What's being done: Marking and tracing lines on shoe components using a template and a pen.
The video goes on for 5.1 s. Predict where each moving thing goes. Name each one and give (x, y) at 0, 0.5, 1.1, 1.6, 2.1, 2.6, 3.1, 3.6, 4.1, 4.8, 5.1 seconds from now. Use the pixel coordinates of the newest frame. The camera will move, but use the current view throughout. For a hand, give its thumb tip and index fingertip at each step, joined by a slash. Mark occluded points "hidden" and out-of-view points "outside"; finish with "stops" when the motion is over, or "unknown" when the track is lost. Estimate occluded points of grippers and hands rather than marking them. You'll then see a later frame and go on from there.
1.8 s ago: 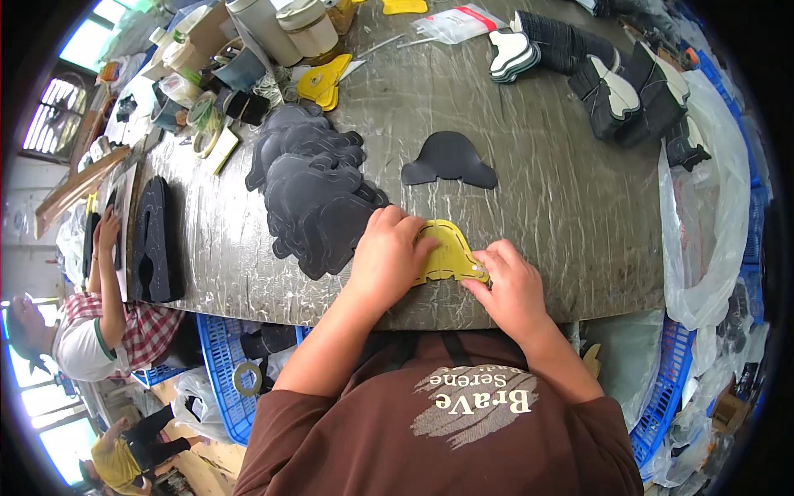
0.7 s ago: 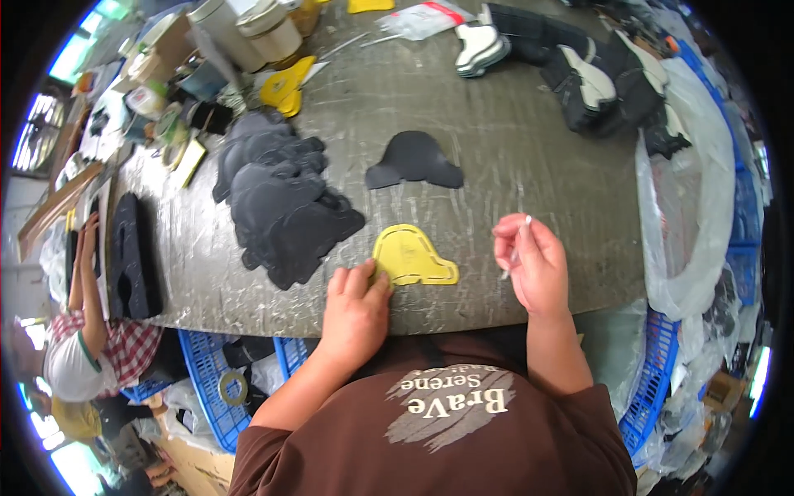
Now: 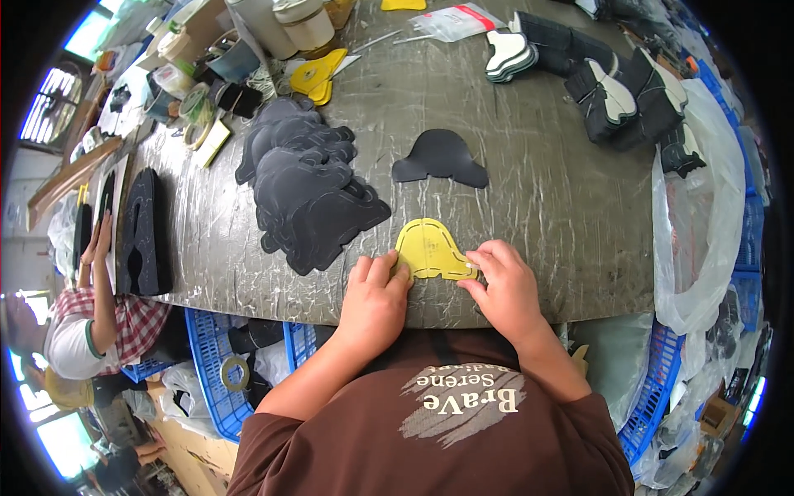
white marking pen: (473, 267) (472, 269) (471, 268) (481, 243) (416, 249) (424, 227) (430, 213) (446, 205) (451, 207) (471, 217) (480, 247)
left hand: (401, 286)/(405, 268) (404, 287)/(405, 267) (406, 288)/(406, 268) (439, 308)/(425, 265) (455, 323)/(428, 278) (454, 322)/(427, 276) (455, 323)/(429, 272) stops
right hand: (465, 284)/(470, 258) (463, 283)/(467, 260) (463, 282)/(468, 260) (467, 245)/(473, 238) (406, 257)/(408, 253) (410, 234)/(420, 228) (416, 219)/(425, 215) (433, 207)/(444, 205) (435, 210)/(446, 208) (455, 217)/(461, 217) (471, 246)/(477, 246)

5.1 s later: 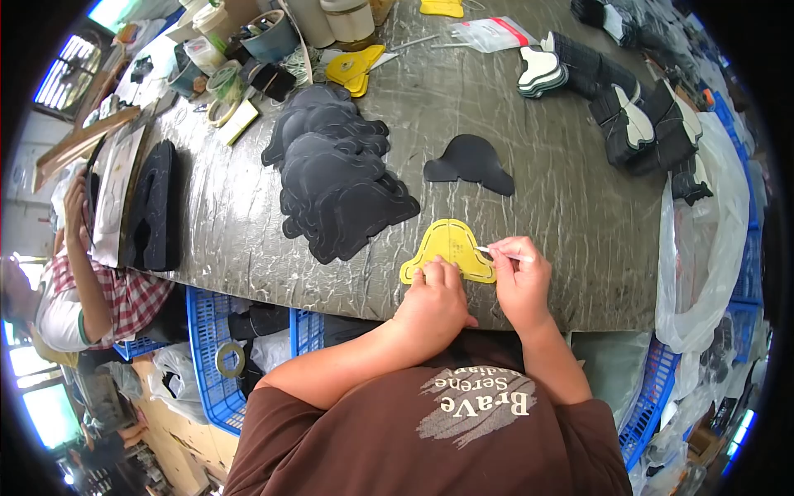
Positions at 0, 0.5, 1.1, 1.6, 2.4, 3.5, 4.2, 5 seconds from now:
white marking pen: (501, 253) (522, 283) (515, 281) (432, 275) (480, 268) (522, 278) (477, 274) (504, 181)
left hand: (466, 326)/(447, 268) (465, 324)/(443, 269) (436, 258)/(435, 245) (437, 257)/(438, 244) (436, 258)/(435, 246) (437, 258)/(435, 246) (436, 259)/(434, 247) (439, 254)/(438, 218)
right hand: (492, 252)/(498, 252) (509, 279)/(516, 282) (500, 278)/(508, 283) (424, 280)/(428, 277) (463, 267)/(471, 268) (509, 274)/(514, 277) (461, 272)/(472, 274) (497, 194)/(501, 184)

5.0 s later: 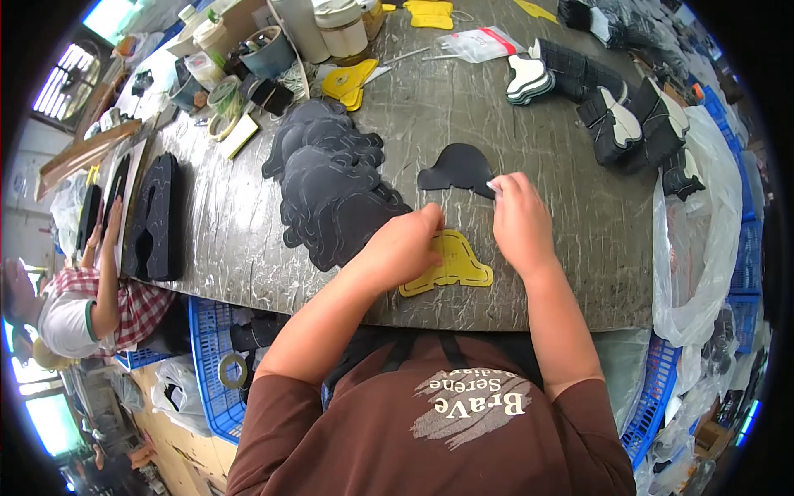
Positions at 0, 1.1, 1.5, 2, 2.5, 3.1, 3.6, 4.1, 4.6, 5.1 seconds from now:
yellow slotted template: (449, 260) (450, 258) (444, 259) (444, 259) (445, 258) (426, 257) (436, 258) (445, 259) stops
white marking pen: (495, 187) (481, 275) (481, 280) (482, 281) (499, 250) (434, 255) (445, 232) (462, 217) (468, 220) (469, 220)
left hand: (435, 261)/(433, 226) (439, 257)/(432, 231) (419, 291)/(418, 269) (419, 292)/(420, 274) (438, 308)/(441, 274) (443, 310)/(440, 289) (444, 304)/(442, 277) stops
right hand: (489, 200)/(493, 190) (470, 295)/(481, 269) (470, 293)/(480, 272) (470, 292)/(479, 272) (479, 249)/(486, 246) (427, 260)/(428, 259) (436, 236)/(442, 234) (451, 220)/(459, 218) (459, 221)/(467, 220) (459, 221)/(467, 220)

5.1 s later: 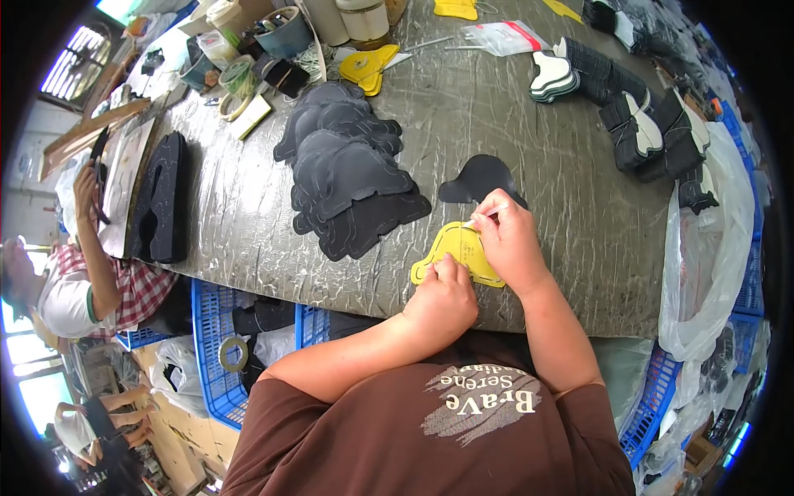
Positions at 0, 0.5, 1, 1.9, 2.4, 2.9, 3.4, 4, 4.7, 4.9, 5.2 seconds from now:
yellow slotted template: (459, 252) (459, 251) (459, 251) (465, 255) (469, 249) (464, 254) (465, 254) (467, 255) (467, 256) (463, 257) (408, 219)
white marking pen: (486, 216) (508, 233) (527, 274) (499, 284) (444, 276) (476, 268) (491, 262) (494, 269) (540, 266) (535, 211) (518, 210)
black shoe heel piece: (484, 177) (484, 177) (484, 177) (484, 177) (484, 177) (484, 177) (484, 177) (484, 177) (484, 177) (484, 177) (485, 194)
left hand: (452, 301)/(453, 272) (452, 298)/(454, 269) (450, 300)/(455, 269) (448, 259)/(450, 248) (449, 258)/(454, 244) (449, 261)/(453, 247) (448, 258)/(452, 248) (449, 259)/(451, 249) (450, 257)/(455, 236) (448, 248)/(454, 212) (384, 221)/(376, 203)
right hand: (476, 216)/(484, 216) (500, 231)/(503, 233) (515, 270)/(520, 272) (487, 282)/(495, 281) (433, 279)/(439, 276) (460, 270)/(468, 269) (475, 263)/(482, 264) (483, 266)/(490, 267) (533, 261)/(535, 257) (532, 218)/(535, 206) (507, 232)/(518, 214)

